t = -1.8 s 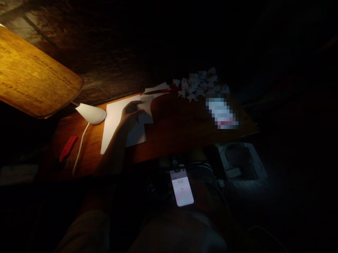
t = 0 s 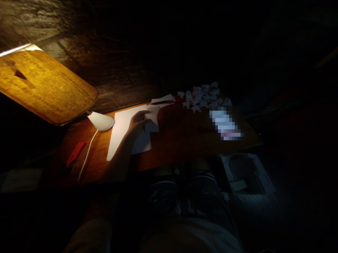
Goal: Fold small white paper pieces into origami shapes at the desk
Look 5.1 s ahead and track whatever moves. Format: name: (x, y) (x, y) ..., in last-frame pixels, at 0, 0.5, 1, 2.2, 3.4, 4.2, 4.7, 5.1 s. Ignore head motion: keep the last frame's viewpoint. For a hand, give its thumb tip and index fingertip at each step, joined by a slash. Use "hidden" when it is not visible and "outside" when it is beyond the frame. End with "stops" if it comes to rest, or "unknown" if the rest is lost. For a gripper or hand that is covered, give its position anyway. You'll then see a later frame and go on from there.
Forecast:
small white paper piece: (153, 119) (153, 119) (155, 120) (155, 120) (158, 128) (153, 116) (148, 112) (149, 109)
left hand: (151, 121)/(147, 113) (151, 119)/(148, 113) (152, 118)/(149, 114) (149, 115)/(147, 122) (148, 112)/(146, 122) (146, 112)/(147, 120) (144, 111)/(143, 120) (148, 113)/(147, 121)

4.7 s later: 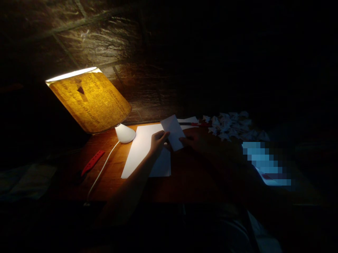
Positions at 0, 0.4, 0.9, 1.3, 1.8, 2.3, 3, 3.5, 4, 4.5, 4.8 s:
small white paper piece: (174, 133) (175, 130) (176, 127) (177, 127) (181, 134) (180, 137) (181, 142) (179, 139) (181, 133) (181, 135) (181, 137)
left hand: (171, 132)/(167, 139) (174, 134)/(170, 142) (178, 137)/(173, 145) (178, 138)/(173, 144) (178, 140)/(172, 144) (176, 137)/(172, 137) (173, 135)/(173, 135) (177, 138)/(172, 133) (176, 136)/(173, 138) (174, 140)/(172, 140) (174, 141)/(172, 141)
right hand: (179, 138)/(180, 141) (179, 136)/(182, 141) (180, 135)/(185, 141) (181, 134)/(186, 141) (182, 134)/(185, 138) (184, 134)/(188, 140) (186, 134)/(184, 137) (188, 131)/(182, 130) (183, 131)/(190, 139) (185, 136)/(184, 135) (186, 139)/(183, 135)

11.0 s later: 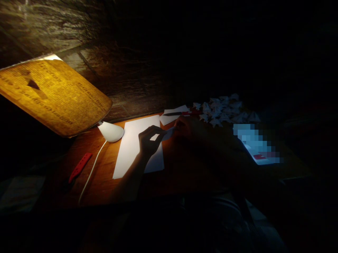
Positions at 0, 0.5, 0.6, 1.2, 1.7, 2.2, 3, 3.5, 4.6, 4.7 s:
small white paper piece: (168, 133) (169, 132) (169, 132) (171, 135) (174, 135) (174, 135) (172, 143) (171, 142) stops
left hand: (165, 131)/(166, 134) (164, 131)/(164, 133) (164, 130)/(163, 133) (166, 131)/(164, 133) (167, 132)/(165, 135) (166, 132)/(164, 135) (171, 134)/(165, 139) (169, 131)/(165, 136) (168, 130)/(161, 138) (168, 130)/(160, 139)
right hand: (176, 129)/(176, 127) (172, 127)/(175, 127) (172, 127)/(175, 127) (173, 125)/(178, 127) (175, 125)/(179, 125) (174, 124)/(180, 126) (169, 136)/(176, 137) (169, 135)/(175, 137) (168, 131)/(175, 136) (168, 131)/(176, 136)

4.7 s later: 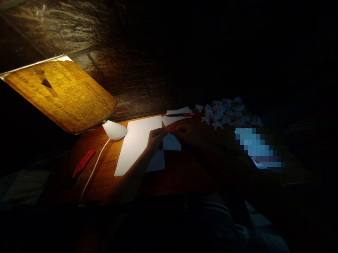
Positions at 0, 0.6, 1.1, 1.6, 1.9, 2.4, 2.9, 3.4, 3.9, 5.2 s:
small white paper piece: (171, 142) (171, 141) (170, 141) (171, 142) (170, 144) (171, 141) (172, 142) (172, 142) (170, 139) (170, 129)
left hand: (170, 131)/(162, 139) (171, 131)/(165, 138) (170, 130)/(164, 137) (171, 130)/(168, 136) (172, 134)/(168, 137) (170, 131)/(164, 136) (171, 131)/(166, 136) (171, 131)/(164, 137) (165, 128)/(160, 134) (161, 125)/(161, 127)
right hand: (170, 132)/(178, 136) (170, 131)/(178, 136) (169, 130)/(177, 136) (171, 131)/(178, 136) (170, 134)/(175, 138) (172, 131)/(175, 135) (172, 132)/(175, 135) (171, 132)/(174, 135) (172, 128)/(176, 132) (179, 118)/(180, 128)

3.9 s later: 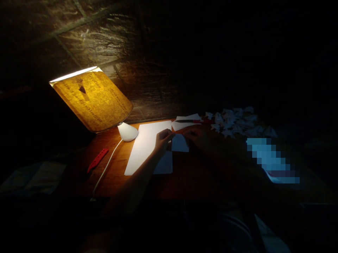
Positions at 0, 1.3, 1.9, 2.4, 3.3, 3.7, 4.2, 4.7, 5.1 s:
small white paper piece: (180, 143) (180, 134) (181, 129) (182, 130) (175, 126) (176, 142) (180, 135) (184, 141) (183, 142)
left hand: (176, 133)/(170, 138) (171, 129)/(171, 131) (173, 134)/(172, 131) (177, 135)/(174, 129) (170, 128)/(169, 132) (177, 135)/(177, 137) (170, 128)/(174, 133) (184, 142)/(181, 133) (179, 134)/(178, 138)
right hand: (183, 134)/(185, 137) (190, 124)/(190, 133) (186, 130)/(189, 126) (190, 127)/(191, 129) (188, 127)/(188, 133) (183, 135)/(182, 129) (185, 130)/(191, 134) (185, 132)/(187, 134) (184, 134)/(187, 131)

